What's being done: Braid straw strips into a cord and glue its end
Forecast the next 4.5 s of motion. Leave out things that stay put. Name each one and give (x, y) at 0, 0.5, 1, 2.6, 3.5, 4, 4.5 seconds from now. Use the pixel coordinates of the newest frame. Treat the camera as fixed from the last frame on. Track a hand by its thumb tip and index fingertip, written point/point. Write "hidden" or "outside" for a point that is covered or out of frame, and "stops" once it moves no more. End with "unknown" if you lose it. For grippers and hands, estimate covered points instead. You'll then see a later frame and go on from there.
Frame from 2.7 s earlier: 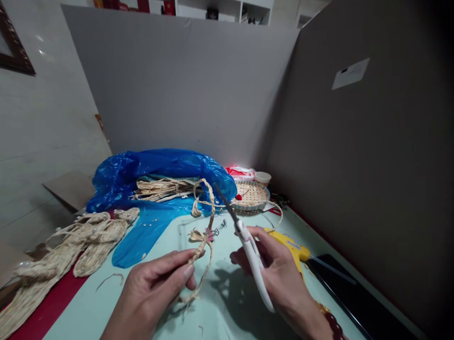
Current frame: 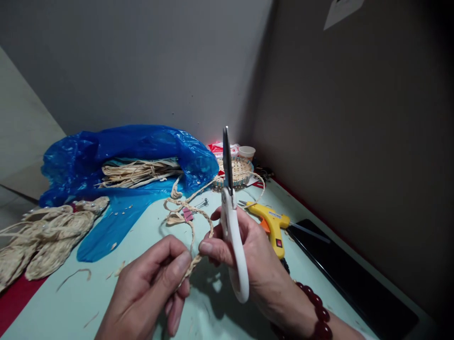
white-handled scissors: (229, 210) (230, 208) (233, 206) (217, 224) stops
braided straw cord: (207, 236) (207, 237) (211, 228) (176, 197) (177, 196) (177, 196) (196, 201)
left hand: (197, 252)/(187, 283) (199, 249)/(196, 276) (186, 235)/(185, 255) (163, 228)/(169, 219) (162, 222)/(166, 236) (162, 222)/(165, 224) (161, 220)/(162, 220)
right hand: (196, 258)/(217, 223) (200, 255)/(217, 219) (203, 245)/(217, 217) (253, 244)/(221, 212) (256, 243)/(225, 218) (257, 244)/(223, 219) (252, 237)/(226, 225)

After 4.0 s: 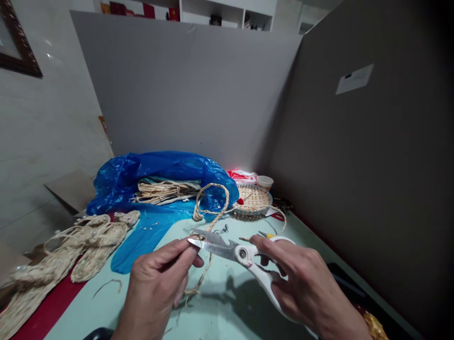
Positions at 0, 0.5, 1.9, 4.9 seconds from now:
white-handled scissors: (245, 254) (242, 255) (244, 261) (246, 264)
braided straw cord: (214, 221) (229, 228) (211, 223) hidden
left hand: (202, 244)/(201, 246) (201, 242)/(198, 242) (194, 252)/(190, 243) unknown
right hand: (284, 281)/(251, 249) (279, 273)/(252, 255) (267, 267)/(247, 240) (281, 283)/(254, 245)

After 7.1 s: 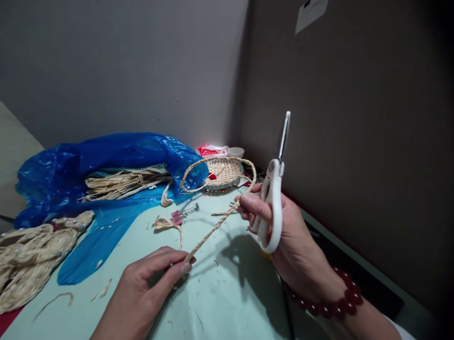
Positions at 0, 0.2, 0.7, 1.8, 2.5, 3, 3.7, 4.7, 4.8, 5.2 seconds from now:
white-handled scissors: (275, 181) (281, 179) (286, 175) (253, 191) (222, 217) (223, 220) (213, 234) (214, 235) (213, 234) (232, 209)
braided straw cord: (223, 218) (225, 216) (224, 212) (194, 189) (178, 215) (179, 228) (174, 240) (167, 245) (168, 246) (180, 233)
left hand: (192, 261)/(195, 267) (193, 258)/(195, 260) (189, 255)/(192, 252) (163, 195)/(166, 205) (163, 201)/(166, 202) (161, 209)/(162, 210) (171, 208)/(171, 217) (174, 225)/(175, 223) (175, 223)/(175, 223) (176, 214)/(178, 216)
right hand: (242, 194)/(251, 194) (250, 188)/(255, 189) (255, 185)/(260, 187) (254, 204)/(249, 184) (223, 235)/(214, 220) (220, 246)/(220, 232) (250, 251)/(211, 221) (247, 248)/(214, 225) (247, 247)/(215, 226) (223, 225)/(224, 219)

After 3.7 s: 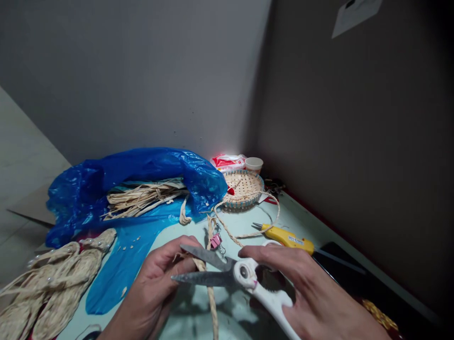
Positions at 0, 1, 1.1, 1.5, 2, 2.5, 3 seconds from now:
white-handled scissors: (246, 274) (244, 272) (244, 270) (265, 244) (264, 247) (251, 252) (253, 250)
braided straw cord: (211, 295) (202, 296) (202, 297) (214, 281) (221, 285) (227, 288) (233, 296)
left hand: (203, 250)/(203, 260) (206, 269)/(207, 266) (207, 266)/(207, 266) (208, 256)/(209, 256) unknown
right hand: (292, 300)/(244, 260) (285, 292)/(244, 259) (285, 291)/(245, 261) (256, 263)/(256, 254) (252, 319)/(248, 274) (224, 307)/(240, 259) (233, 290)/(247, 257)

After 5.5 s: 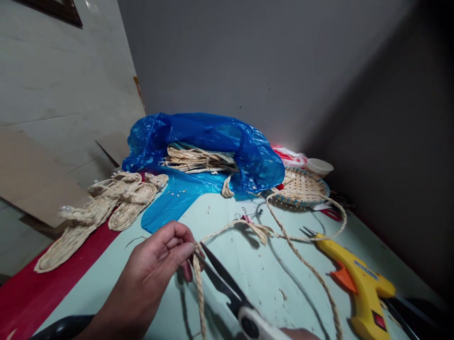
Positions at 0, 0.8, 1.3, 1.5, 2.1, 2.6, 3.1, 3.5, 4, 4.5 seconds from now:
white-handled scissors: hidden hidden hidden hidden (298, 286) (346, 289) (349, 262) (302, 281) (294, 282) (302, 283)
braided straw cord: (197, 269) (206, 275) (214, 281) (212, 286) (271, 312) (313, 318) (267, 296) (229, 275) (261, 261) (267, 257)
left hand: (195, 236)/(196, 250) (202, 251)/(202, 269) (214, 257)/(204, 264) (217, 262)/(208, 269) (255, 282)/(251, 289) (321, 309)/(315, 300) (282, 269)/(272, 284) (251, 255)/(252, 250) (275, 274)/(271, 266) (277, 280)/(274, 265)

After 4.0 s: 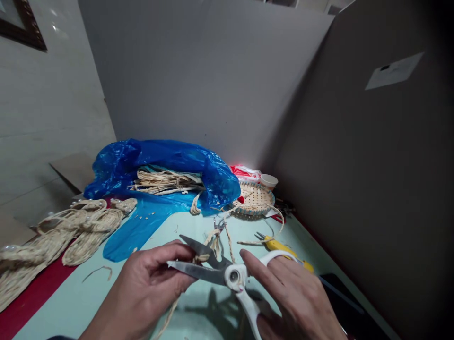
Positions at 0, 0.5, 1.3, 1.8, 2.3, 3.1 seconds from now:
white-handled scissors: (236, 277) (239, 276) (258, 254) (258, 255) (278, 242) (297, 234)
braided straw cord: (199, 260) (204, 257) (209, 270) (233, 285) (245, 288) (261, 278)
left hand: (207, 267)/(206, 262) (208, 271)/(209, 261) (218, 277)/(216, 280) unknown
right hand: (258, 298)/(242, 257) (269, 295)/(244, 258) (236, 267)/(245, 260) (235, 282)/(243, 263) (257, 258)/(263, 246) (287, 223)/(277, 221)

